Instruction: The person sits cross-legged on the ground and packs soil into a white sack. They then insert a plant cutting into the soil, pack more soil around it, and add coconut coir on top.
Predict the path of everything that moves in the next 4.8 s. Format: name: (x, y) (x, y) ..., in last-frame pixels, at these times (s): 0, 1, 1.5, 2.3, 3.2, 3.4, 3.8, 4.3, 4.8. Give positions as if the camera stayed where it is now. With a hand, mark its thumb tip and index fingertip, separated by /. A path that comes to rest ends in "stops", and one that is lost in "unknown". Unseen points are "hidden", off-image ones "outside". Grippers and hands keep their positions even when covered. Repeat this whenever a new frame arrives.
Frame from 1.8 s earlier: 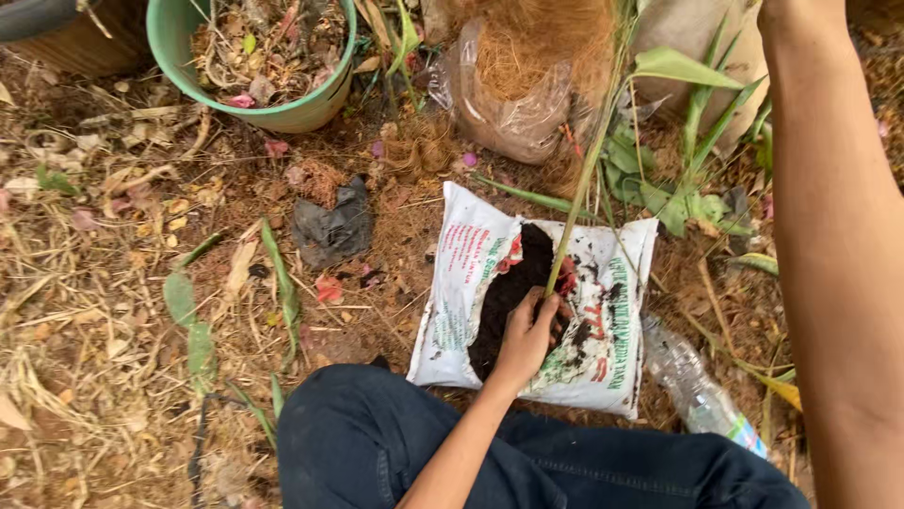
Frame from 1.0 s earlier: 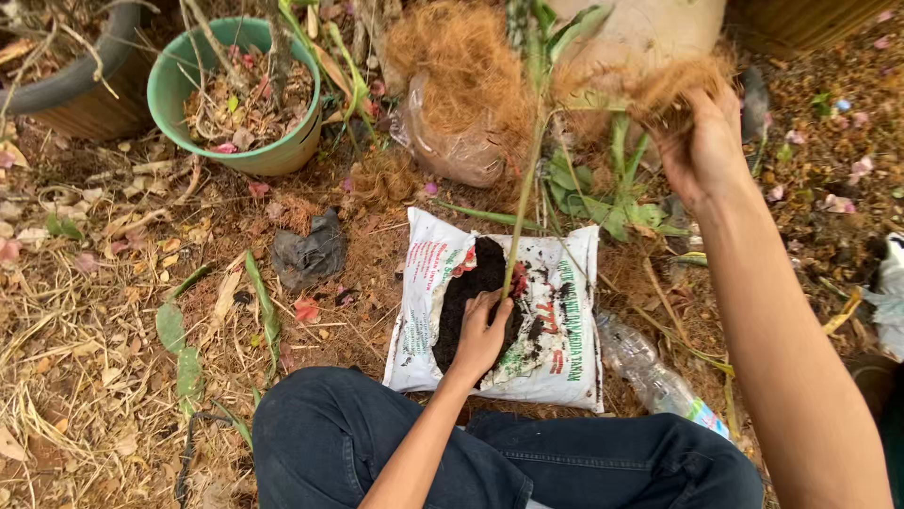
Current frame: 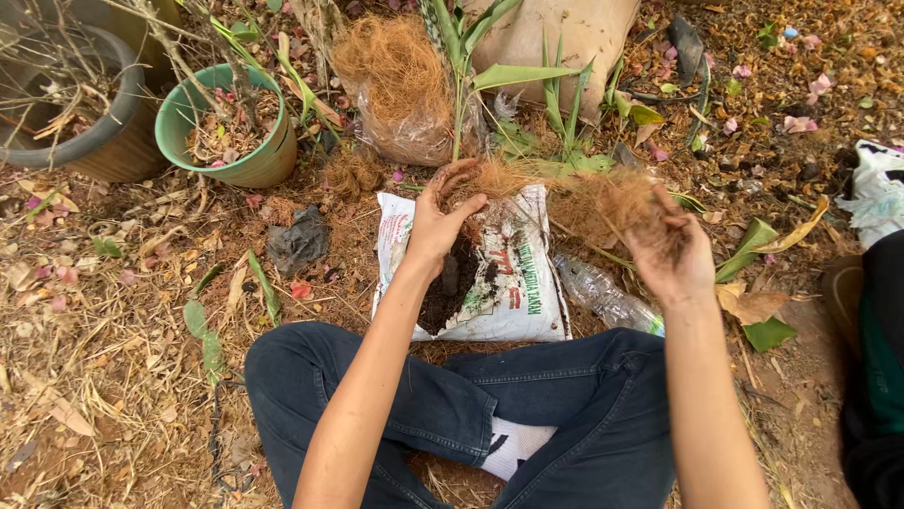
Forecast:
large clump of brown coconut coir: (621, 206) (581, 232) (601, 236) (487, 253) (471, 275) (460, 273) (459, 275) (475, 285) (497, 290)
small tuft of brown coconut coir: (483, 180) (378, 150) outside hidden hidden hidden hidden hidden hidden
left hand: (485, 202)/(472, 165) (401, 162)/(394, 138) outside (465, 272)/(449, 238) (441, 288)/(438, 266) (442, 291)/(426, 258) (443, 299)/(431, 264) (447, 291)/(441, 263) (463, 287)/(465, 275)
right hand: (668, 202)/(643, 170) (586, 239)/(602, 224) (621, 237)/(607, 229) (531, 264)/(537, 224) (497, 293)/(493, 279) (514, 290)/(504, 270) (465, 307)/(475, 274) (497, 277)/(501, 267) (529, 262)/(533, 252)

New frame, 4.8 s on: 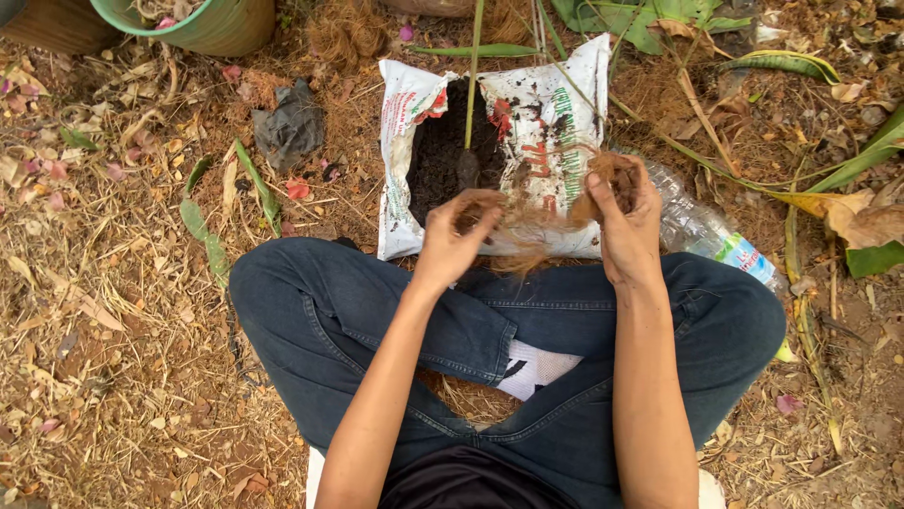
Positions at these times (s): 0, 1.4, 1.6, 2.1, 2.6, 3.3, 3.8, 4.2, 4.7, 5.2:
large clump of brown coconut coir: (544, 215) (513, 193) (503, 203) (533, 204) (504, 199) (554, 190) (658, 169) (635, 180) (555, 195) (540, 189)
left hand: (498, 211)/(502, 193) (486, 226)/(469, 178) (467, 222)/(459, 180) (521, 225)/(501, 182) (457, 186)/(454, 159) (556, 199)/(543, 166) (572, 211)/(540, 136) (564, 202)/(557, 176) (509, 191)/(529, 174) (517, 205)/(504, 171)
right hand: (591, 177)/(598, 161) (591, 181)/(573, 163) (556, 204)/(568, 173) (580, 195)/(599, 156) (550, 224)/(557, 192) (573, 207)/(583, 178) (681, 166)/(693, 150) (682, 168)/(682, 149) (582, 195)/(593, 183) (564, 197)/(583, 161)

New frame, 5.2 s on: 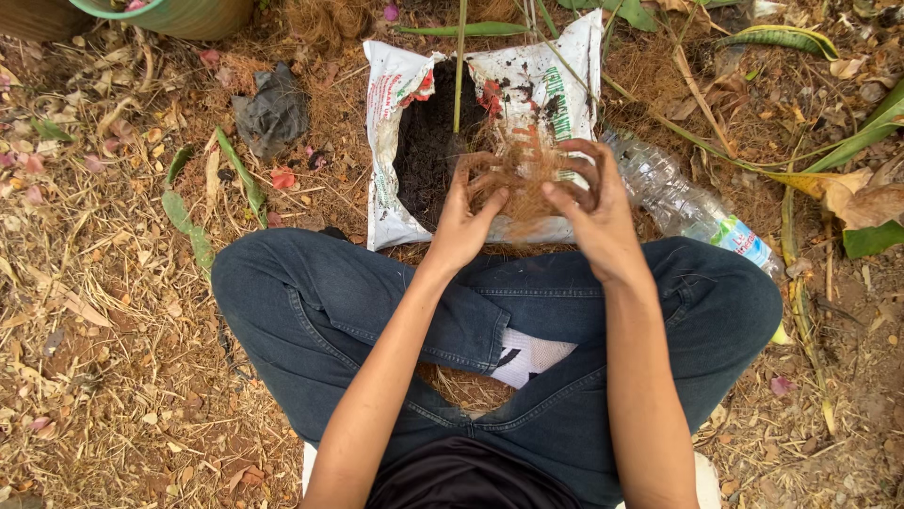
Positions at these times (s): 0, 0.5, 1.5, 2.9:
large clump of brown coconut coir: (525, 178) (498, 186) (503, 207) (500, 210)
left hand: (502, 195)/(488, 159) (499, 198)/(490, 172) (491, 188)/(495, 163) (490, 198)/(484, 179)
right hand: (550, 188)/(569, 150) (508, 208)/(526, 163) (519, 189)/(525, 167) (506, 182)/(511, 181)

